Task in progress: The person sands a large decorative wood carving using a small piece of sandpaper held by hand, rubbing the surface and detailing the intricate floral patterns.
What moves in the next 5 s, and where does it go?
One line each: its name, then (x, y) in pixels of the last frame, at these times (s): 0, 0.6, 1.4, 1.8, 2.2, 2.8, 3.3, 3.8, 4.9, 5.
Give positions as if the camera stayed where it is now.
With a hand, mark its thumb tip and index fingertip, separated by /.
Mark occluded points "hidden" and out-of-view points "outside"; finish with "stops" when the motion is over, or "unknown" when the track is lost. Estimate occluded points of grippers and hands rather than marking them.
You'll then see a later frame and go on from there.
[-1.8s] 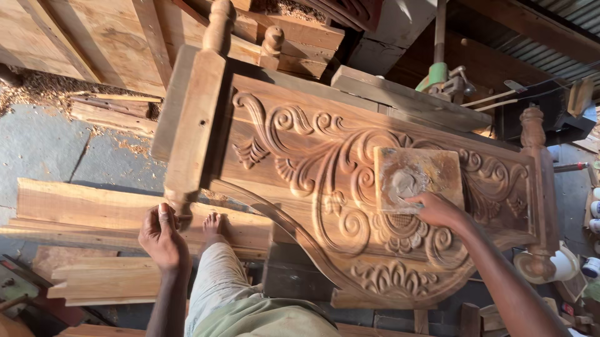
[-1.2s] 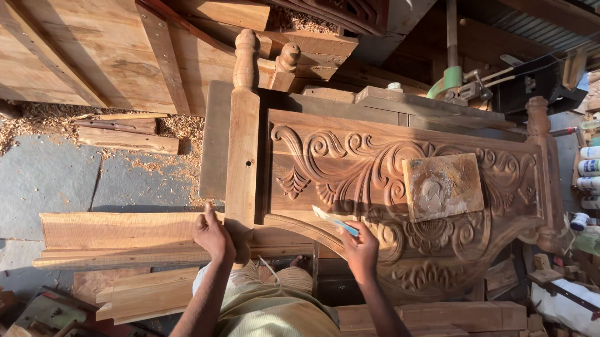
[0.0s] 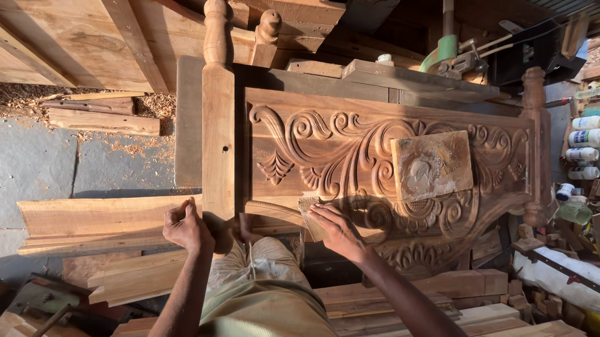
blue putty scraper: (311, 217) (299, 222) (334, 212) (333, 217) (329, 215) (313, 212) (302, 206) (313, 209) (306, 187) (306, 191)
left hand: (189, 207)/(188, 211) (137, 286)/(133, 292) (131, 266)/(133, 262) (146, 280)/(143, 282) (144, 278)/(134, 283) (141, 277)/(130, 286) (137, 280)/(129, 287) (138, 303)/(139, 304) outside outside
right hand: (326, 235)/(308, 215) (314, 234)/(298, 220) (331, 218)/(334, 217) (329, 220)/(335, 221) (324, 219)/(337, 226) (305, 219)/(317, 220) (304, 209)/(294, 203) (311, 214)/(301, 210) (308, 195)/(292, 173) (312, 198)/(291, 191)

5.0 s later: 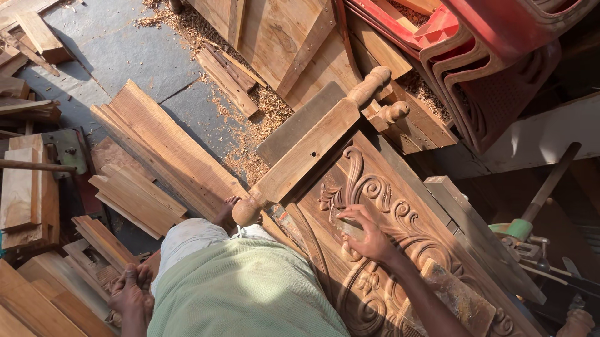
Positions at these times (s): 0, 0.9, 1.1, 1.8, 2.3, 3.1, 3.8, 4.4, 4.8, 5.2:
blue putty scraper: (349, 227) (314, 220) (318, 217) (312, 205) (309, 201) (299, 208) (305, 224) (322, 240) (302, 212) (298, 220)
left hand: (128, 262)/(132, 265) (135, 273)/(131, 278) (135, 273)/(127, 283) (133, 283)/(130, 280) (134, 283)/(131, 279) (134, 273)/(128, 275) (138, 278)/(134, 277) (136, 267)/(131, 266) (134, 250)/(130, 248) (136, 278)/(133, 277)
right hand: (347, 238)/(339, 217) (334, 218)/(316, 218) (337, 216)/(319, 214) (330, 205)/(314, 205) (325, 199)/(313, 200) (301, 215)/(298, 202) (312, 228)/(304, 213) (317, 246)/(314, 231) (296, 214)/(300, 206) (303, 230)/(301, 213)

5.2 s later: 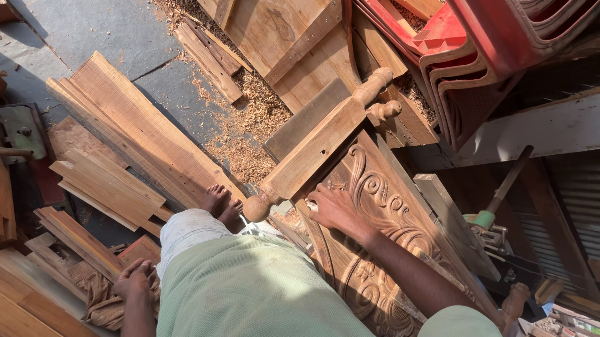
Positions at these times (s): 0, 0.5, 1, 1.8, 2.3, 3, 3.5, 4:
blue putty scraper: (312, 205) (324, 223) (351, 235) (351, 244) (375, 210) (346, 299) outside outside
left hand: (145, 260)/(142, 258) (146, 225)/(139, 221) (221, 146)/(217, 148) (332, 229)/(335, 222) (305, 171)/(290, 143) (282, 262)/(289, 254) (297, 265)/(304, 269) (331, 313)/(329, 311)
right hand: (319, 214)/(315, 198) (324, 231)/(322, 210) (366, 232)/(359, 216) (350, 253)/(357, 243) (357, 223)/(383, 203) (344, 312)/(350, 301) outside outside

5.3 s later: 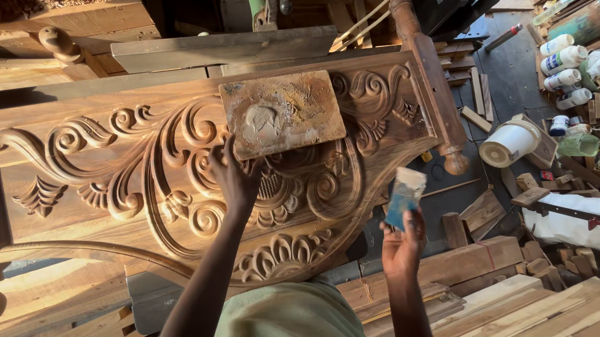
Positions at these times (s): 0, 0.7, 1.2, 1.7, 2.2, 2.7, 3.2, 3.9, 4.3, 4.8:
blue putty scraper: (405, 198) (322, 226) (325, 222) (319, 229) (322, 227) (324, 218) (319, 217) (338, 209) (386, 227) (348, 275)
left hand: (264, 165)/(230, 138) (122, 280)/(116, 283) (113, 268)/(119, 278) (115, 268)/(128, 278) (110, 267)/(128, 278) (108, 267)/(127, 278) (108, 268)/(127, 278) (119, 266)/(122, 277) (176, 278)/(167, 273) (336, 280)/(338, 283)
right hand: (410, 219)/(413, 207) (338, 244)/(331, 230) (322, 240)/(318, 220) (321, 246)/(316, 221) (329, 248)/(316, 224) (333, 231)/(325, 215) (331, 236)/(313, 219) (345, 218)/(334, 207) (392, 233)/(388, 230) (353, 289)/(340, 276)

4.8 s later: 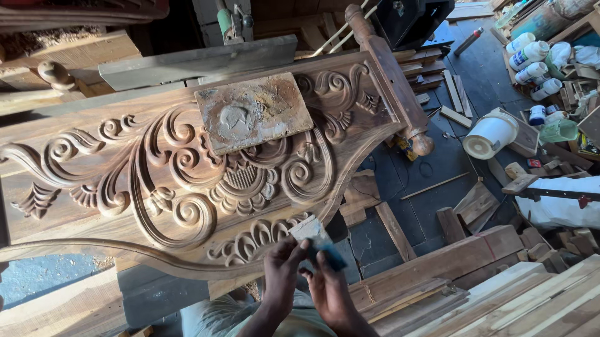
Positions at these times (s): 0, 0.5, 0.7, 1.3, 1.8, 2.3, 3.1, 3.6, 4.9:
blue putty scraper: (318, 243) (284, 306) (284, 312) (335, 282) (351, 281) (356, 287) (330, 323) (334, 327) (332, 318)
left hand: (303, 244)/(307, 249) (291, 295)/(294, 288) (292, 293)/(295, 284) (337, 268)/(333, 260) (354, 266)/(348, 262) (349, 268)/(343, 265) (314, 323)/(309, 319) (313, 324)/(309, 319) (313, 318)/(310, 315)
right hand: (322, 254)/(312, 247) (325, 283)/(308, 266) (319, 289)/(302, 277) (368, 254)/(347, 248) (379, 242)/(361, 248) (378, 236)/(385, 240) (317, 204)/(304, 205) (318, 189)/(297, 197) (313, 189)/(297, 199)

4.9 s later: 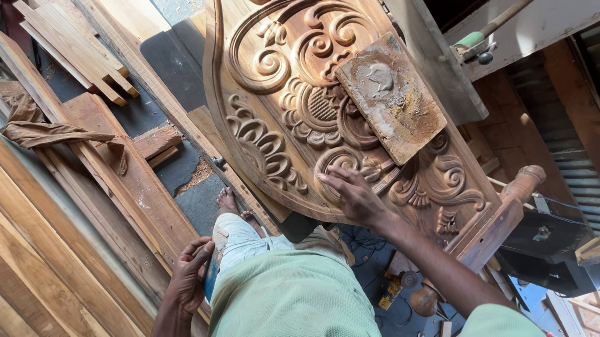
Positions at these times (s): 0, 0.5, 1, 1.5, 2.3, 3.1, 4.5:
blue putty scraper: (214, 265) (210, 269) (211, 264) (213, 267) (215, 275) (228, 283) outside
left hand: (208, 245)/(208, 241) (204, 246)/(204, 242) (204, 245)/(205, 241) (208, 246)/(208, 243) (209, 254)/(207, 250) (217, 267)/(215, 262) outside/(266, 333)
right hand: (338, 193)/(324, 180) (349, 206)/(332, 202) (334, 213)/(327, 194) (342, 198)/(328, 190) (357, 200)/(348, 178) (364, 203)/(341, 197) (347, 198)/(332, 191)

